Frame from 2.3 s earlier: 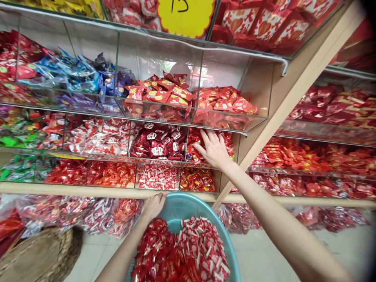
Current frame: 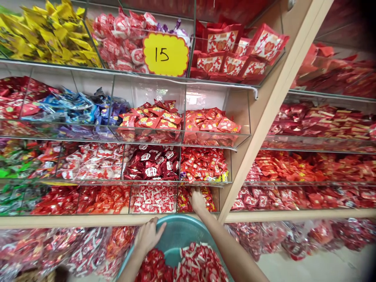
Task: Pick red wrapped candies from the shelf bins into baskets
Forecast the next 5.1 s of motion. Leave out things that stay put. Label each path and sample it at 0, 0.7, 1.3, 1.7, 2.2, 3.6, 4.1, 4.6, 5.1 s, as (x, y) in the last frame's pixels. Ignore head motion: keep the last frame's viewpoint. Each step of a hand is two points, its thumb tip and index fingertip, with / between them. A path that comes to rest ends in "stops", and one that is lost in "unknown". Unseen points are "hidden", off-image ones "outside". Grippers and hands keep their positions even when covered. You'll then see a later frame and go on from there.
teal plastic basket: (177, 254) (176, 251) (178, 269) (178, 276) (180, 277) stops
handful of red and gold wrapped candies: hidden (201, 198) (193, 226) (178, 247) (172, 254) (172, 249) (173, 249) (172, 252) (172, 255)
right hand: (193, 198)/(191, 189) (201, 192)/(203, 192) (195, 219)/(192, 217) (175, 241)/(175, 237) (171, 249)/(168, 240) (175, 237)/(173, 234) (176, 243)/(173, 236) (169, 253)/(169, 232) (179, 263)/(179, 265)

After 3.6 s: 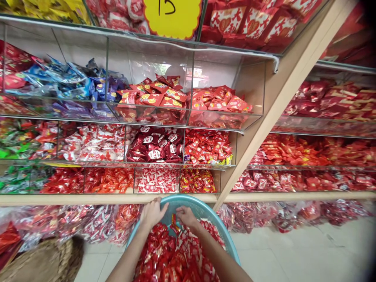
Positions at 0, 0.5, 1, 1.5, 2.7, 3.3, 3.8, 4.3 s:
teal plastic basket: (182, 245) (182, 245) (182, 246) (182, 247) (181, 232) stops
right hand: (178, 213)/(176, 211) (178, 218)/(175, 213) (172, 226)/(172, 209) (181, 234)/(181, 236) (194, 183)/(201, 171) (191, 185)/(194, 173) (194, 181)/(193, 175) (196, 171)/(195, 168)

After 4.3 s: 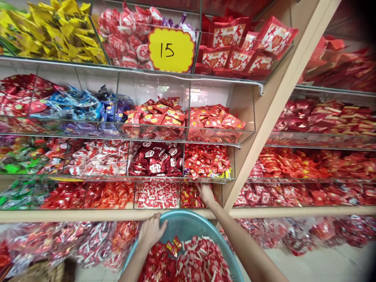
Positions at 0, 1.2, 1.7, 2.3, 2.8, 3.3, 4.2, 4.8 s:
teal plastic basket: (182, 251) (180, 260) (181, 262) (181, 262) (180, 261) (182, 255) (180, 245) (180, 245)
right hand: (197, 184)/(196, 181) (178, 242)/(184, 244) (178, 220)/(179, 231) (178, 235)/(178, 232) (171, 232)/(169, 228) (195, 198)/(203, 186) (193, 196)/(197, 187) (194, 198)/(193, 188)

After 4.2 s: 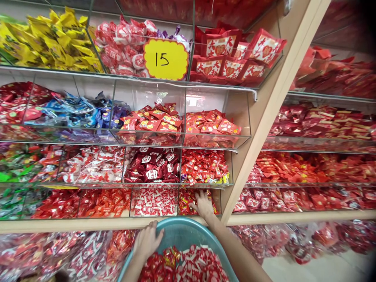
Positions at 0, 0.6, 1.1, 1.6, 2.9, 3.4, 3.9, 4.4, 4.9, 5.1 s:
teal plastic basket: (178, 255) (178, 256) (177, 254) (178, 252) (180, 275) (179, 276) (180, 277) (180, 277) (180, 275) (180, 274)
handful of red and gold wrapped candies: hidden hidden hidden hidden (174, 239) (179, 236) (182, 241) (185, 236) (173, 246) (167, 246)
right hand: (191, 202)/(195, 193) (192, 204)/(192, 194) (194, 193)/(193, 190) unknown

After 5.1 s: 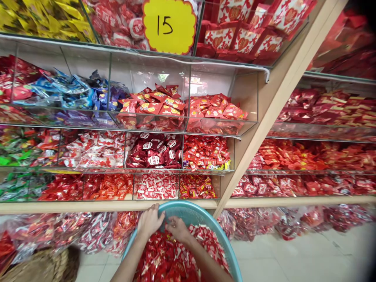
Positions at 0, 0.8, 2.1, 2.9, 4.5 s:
handful of red and gold wrapped candies: (169, 225) (176, 227) stops
right hand: (165, 226)/(166, 222) (186, 211)/(182, 219) (191, 192)/(203, 182) (194, 192)/(202, 183) (193, 188)/(195, 190)

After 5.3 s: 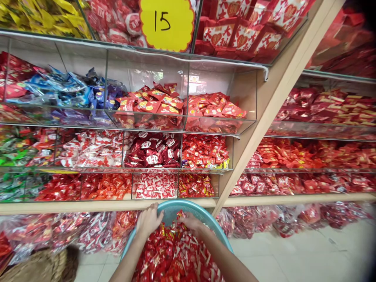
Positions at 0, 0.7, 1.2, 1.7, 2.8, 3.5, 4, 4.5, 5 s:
handful of red and gold wrapped candies: (182, 217) (176, 219) (184, 215) (178, 224) hidden (173, 226) (172, 229) stops
right hand: (178, 220)/(179, 217) (171, 221)/(172, 220) (179, 217)/(179, 218) (177, 225)/(182, 227) unknown

